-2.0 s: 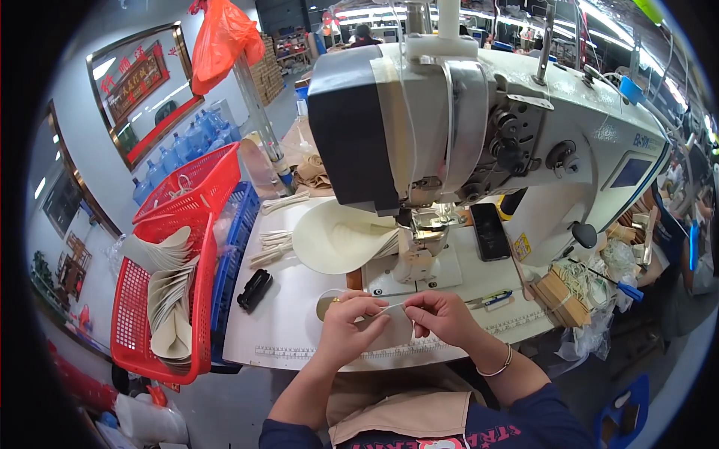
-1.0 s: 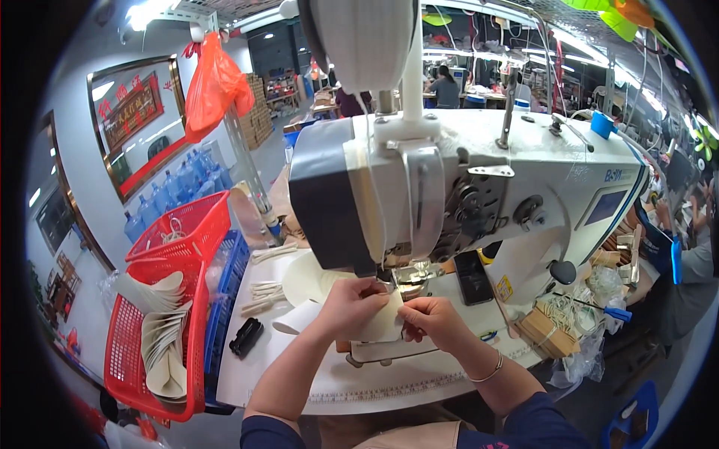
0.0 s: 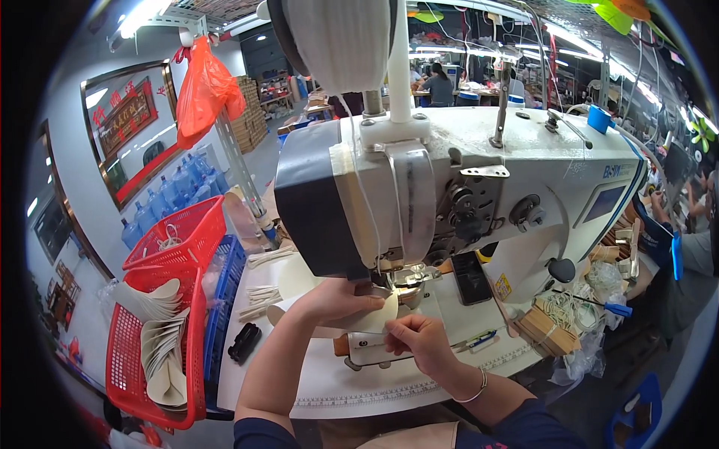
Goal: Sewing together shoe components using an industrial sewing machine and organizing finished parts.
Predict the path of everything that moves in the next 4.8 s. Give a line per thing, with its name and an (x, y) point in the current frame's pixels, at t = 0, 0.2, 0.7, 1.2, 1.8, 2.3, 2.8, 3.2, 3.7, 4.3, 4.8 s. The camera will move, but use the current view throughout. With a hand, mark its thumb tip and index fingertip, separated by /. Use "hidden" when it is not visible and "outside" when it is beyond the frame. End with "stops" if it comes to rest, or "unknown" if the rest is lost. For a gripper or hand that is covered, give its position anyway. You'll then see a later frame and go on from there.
single cream shoe upper: (354, 319) (354, 313) (355, 323) (359, 341) hidden hidden hidden hidden hidden hidden hidden
stack of sewn cream shoe uppers: (298, 278) (298, 278) (298, 278) (298, 278) (313, 295) (293, 322) (200, 300) (114, 348) (128, 377) stops
left hand: (380, 302)/(378, 284) (379, 295)/(375, 279) (363, 281)/(355, 257) (370, 308)/(360, 269) (379, 261)/(378, 238) (304, 288)/(309, 269) (152, 286)/(163, 281) (98, 321)/(94, 307) (186, 205)/(180, 186) (316, 404)/(318, 397) outside
right hand: (391, 323)/(389, 331) (390, 313)/(388, 321) (390, 301)/(388, 309) (432, 297)/(432, 295) (424, 275)/(423, 269) (415, 274)/(415, 269) (427, 279)/(426, 278) (436, 280)/(433, 278) (418, 376)/(420, 374) (398, 395)/(395, 384) (415, 405)/(403, 390)

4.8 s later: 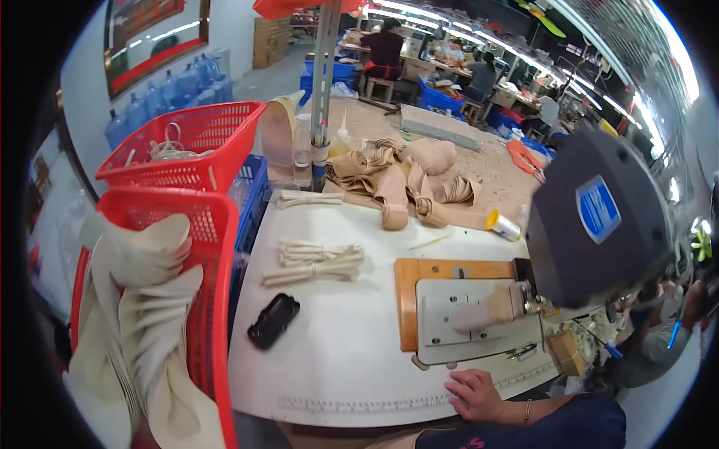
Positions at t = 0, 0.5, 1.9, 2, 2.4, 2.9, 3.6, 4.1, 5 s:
red plastic basket of shoe uppers: (157, 320) (164, 334) (117, 314) (127, 306) (115, 294) (122, 307) stops
clear plastic bag: hidden hidden (259, 136) (345, 149) (385, 273) (388, 279) (319, 349) (303, 350) (366, 210)
left hand: outside outside (141, 420)/(149, 408) (151, 397)/(158, 385) (170, 318)/(176, 307) (337, 318)/(317, 295) (307, 392)/(287, 369) (332, 376)/(304, 354) (354, 313)/(257, 256)
right hand: (454, 400)/(450, 385) (397, 384)/(394, 371) (346, 116)/(338, 121) (380, 175)/(378, 177) (373, 342)/(373, 337) (368, 361)/(366, 339) (398, 327)/(399, 328) (402, 324)/(397, 335) outside

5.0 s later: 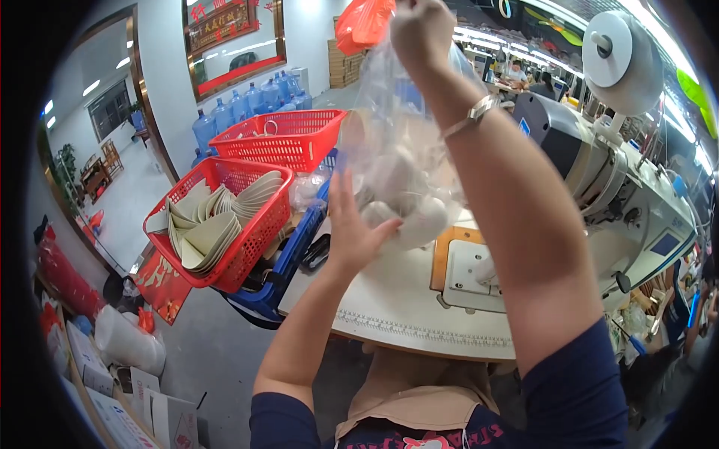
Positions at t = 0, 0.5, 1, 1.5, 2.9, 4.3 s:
clear plastic bag: (402, 152) (354, 159) (340, 127) (305, 181) stops
tied white bundle marked 39: hidden (400, 315) (400, 315) (397, 321) (433, 293) (470, 273)
tied white bundle marked 36: hidden hidden (358, 253) (358, 253) (379, 251) (425, 260)
left hand: (393, 221)/(341, 170) (345, 136)/(355, 113) (332, 157)/(335, 144) (301, 201)/(301, 186) (358, 231)/(393, 231) (414, 270)/(420, 258)
right hand: outside/(402, 5) (360, 136)/(364, 79) (365, 183)/(376, 148) (404, 334)/(412, 305) (448, 288)/(441, 285) (471, 284)/(453, 283)

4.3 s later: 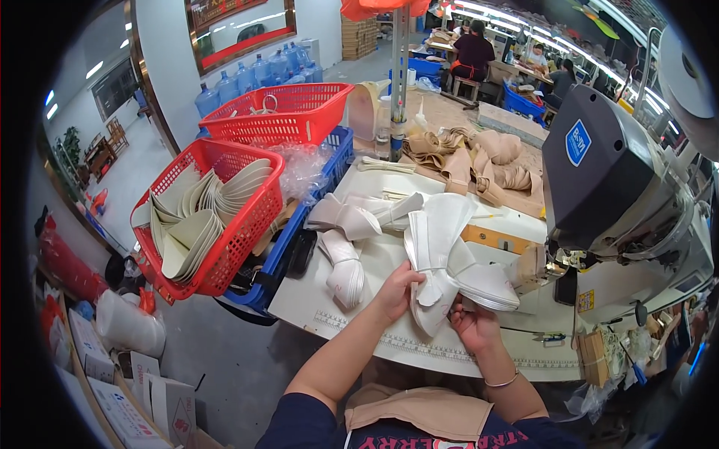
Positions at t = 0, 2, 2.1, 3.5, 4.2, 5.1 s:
tied white bundle marked 39: (483, 281) (484, 287) (484, 287) (481, 306) (476, 306) (451, 328)
tied white bundle marked 36: (435, 264) (443, 272) (443, 272) (427, 284) (415, 284) (415, 284)
small tied bundle of white shoe pieces: (342, 267) (342, 267) (342, 267) (342, 267) (356, 272) (349, 274)
left hand: (422, 275)/(429, 260) (425, 293)/(432, 252) (425, 293)/(432, 252) (409, 298)/(404, 271) (364, 304)/(348, 279) (348, 236)/(345, 200)
right hand: (483, 293)/(464, 289) (479, 294)/(463, 293) (479, 294)/(463, 293) (482, 331)/(490, 311) (479, 333)/(485, 313) (467, 343)/(466, 325)

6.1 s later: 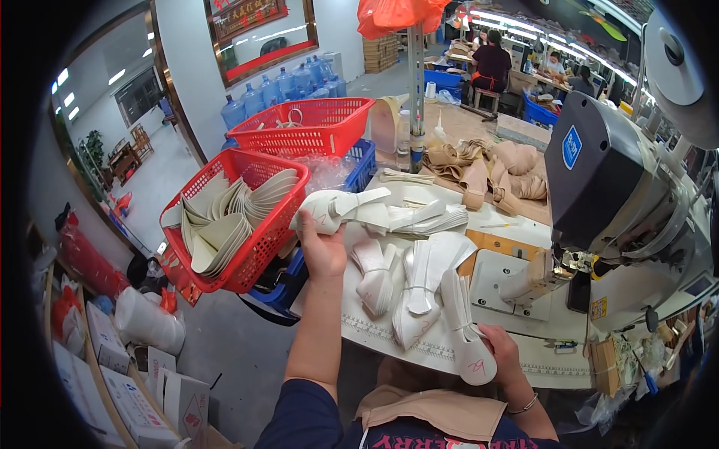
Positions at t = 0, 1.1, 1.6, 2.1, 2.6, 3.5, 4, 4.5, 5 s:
red plastic basket of shoe uppers: (234, 220) (234, 220) (234, 220) (234, 220) (241, 216) (189, 199) (236, 230) (239, 218) (247, 219)
tied white bundle marked 39: (466, 331) (469, 332) (470, 330) (470, 333) (479, 327) hidden hidden hidden (480, 346)
tied bundle of white shoe pieces: (339, 210) (401, 264) stops
tied bundle of white shoe pieces: (421, 218) (421, 218) (421, 218) (421, 218) (421, 218) (421, 218) (418, 220) (423, 221) (436, 204)
left hand: (302, 211)/(310, 200) (435, 355)/(429, 329) (404, 334)/(398, 320) (301, 293)/(289, 282) (221, 270)/(207, 262) (123, 210)/(118, 207) (218, 309)/(209, 307) (246, 282)/(232, 279) (182, 282)/(182, 268)
right hand: (483, 340)/(482, 327) (483, 342)/(482, 328) (478, 346)/(484, 326) (477, 352)/(484, 330) (508, 347)/(505, 329) (294, 237)/(284, 222) (384, 252)/(385, 220) (433, 239)/(436, 213) (440, 296)/(442, 267)

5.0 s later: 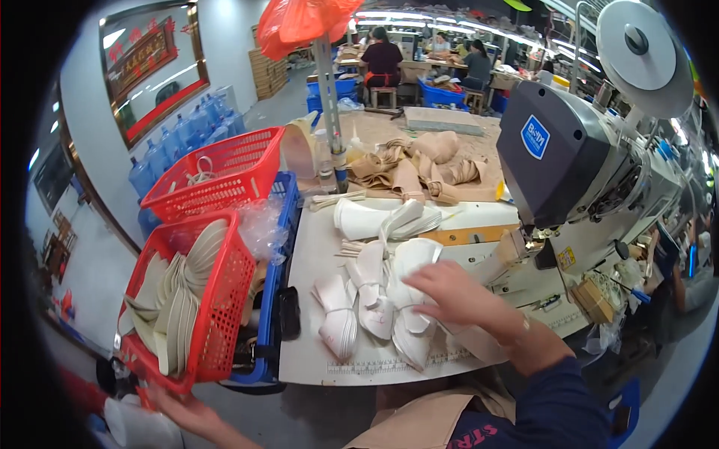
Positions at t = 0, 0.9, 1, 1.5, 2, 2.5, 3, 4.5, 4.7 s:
red plastic basket of shoe uppers: (189, 301) (184, 291) (187, 301) (220, 317) (259, 350) (220, 332) (185, 292) stops
tied white bundle marked 39: (477, 340) (455, 312) (429, 298) hidden hidden hidden hidden (440, 294) (440, 294)
small white paper notepad: hidden hidden hidden (248, 190) (250, 199) (214, 131) (303, 285) (465, 389) (463, 379)
left hand: (158, 396)/(149, 378) (178, 362)/(173, 348) (176, 371)/(171, 358) (214, 401)/(227, 380) (292, 444)/(299, 444) (208, 412)/(205, 403) (316, 306)/(287, 266) (461, 389)/(432, 365) (429, 352)/(415, 345)
right hand: (419, 311)/(410, 284) (471, 341)/(476, 326) (444, 320)/(444, 301) (267, 166)/(270, 166) (253, 182)/(251, 199) (228, 120)/(229, 107) (306, 247)/(269, 227) (487, 369)/(483, 372) (488, 380)/(479, 367)

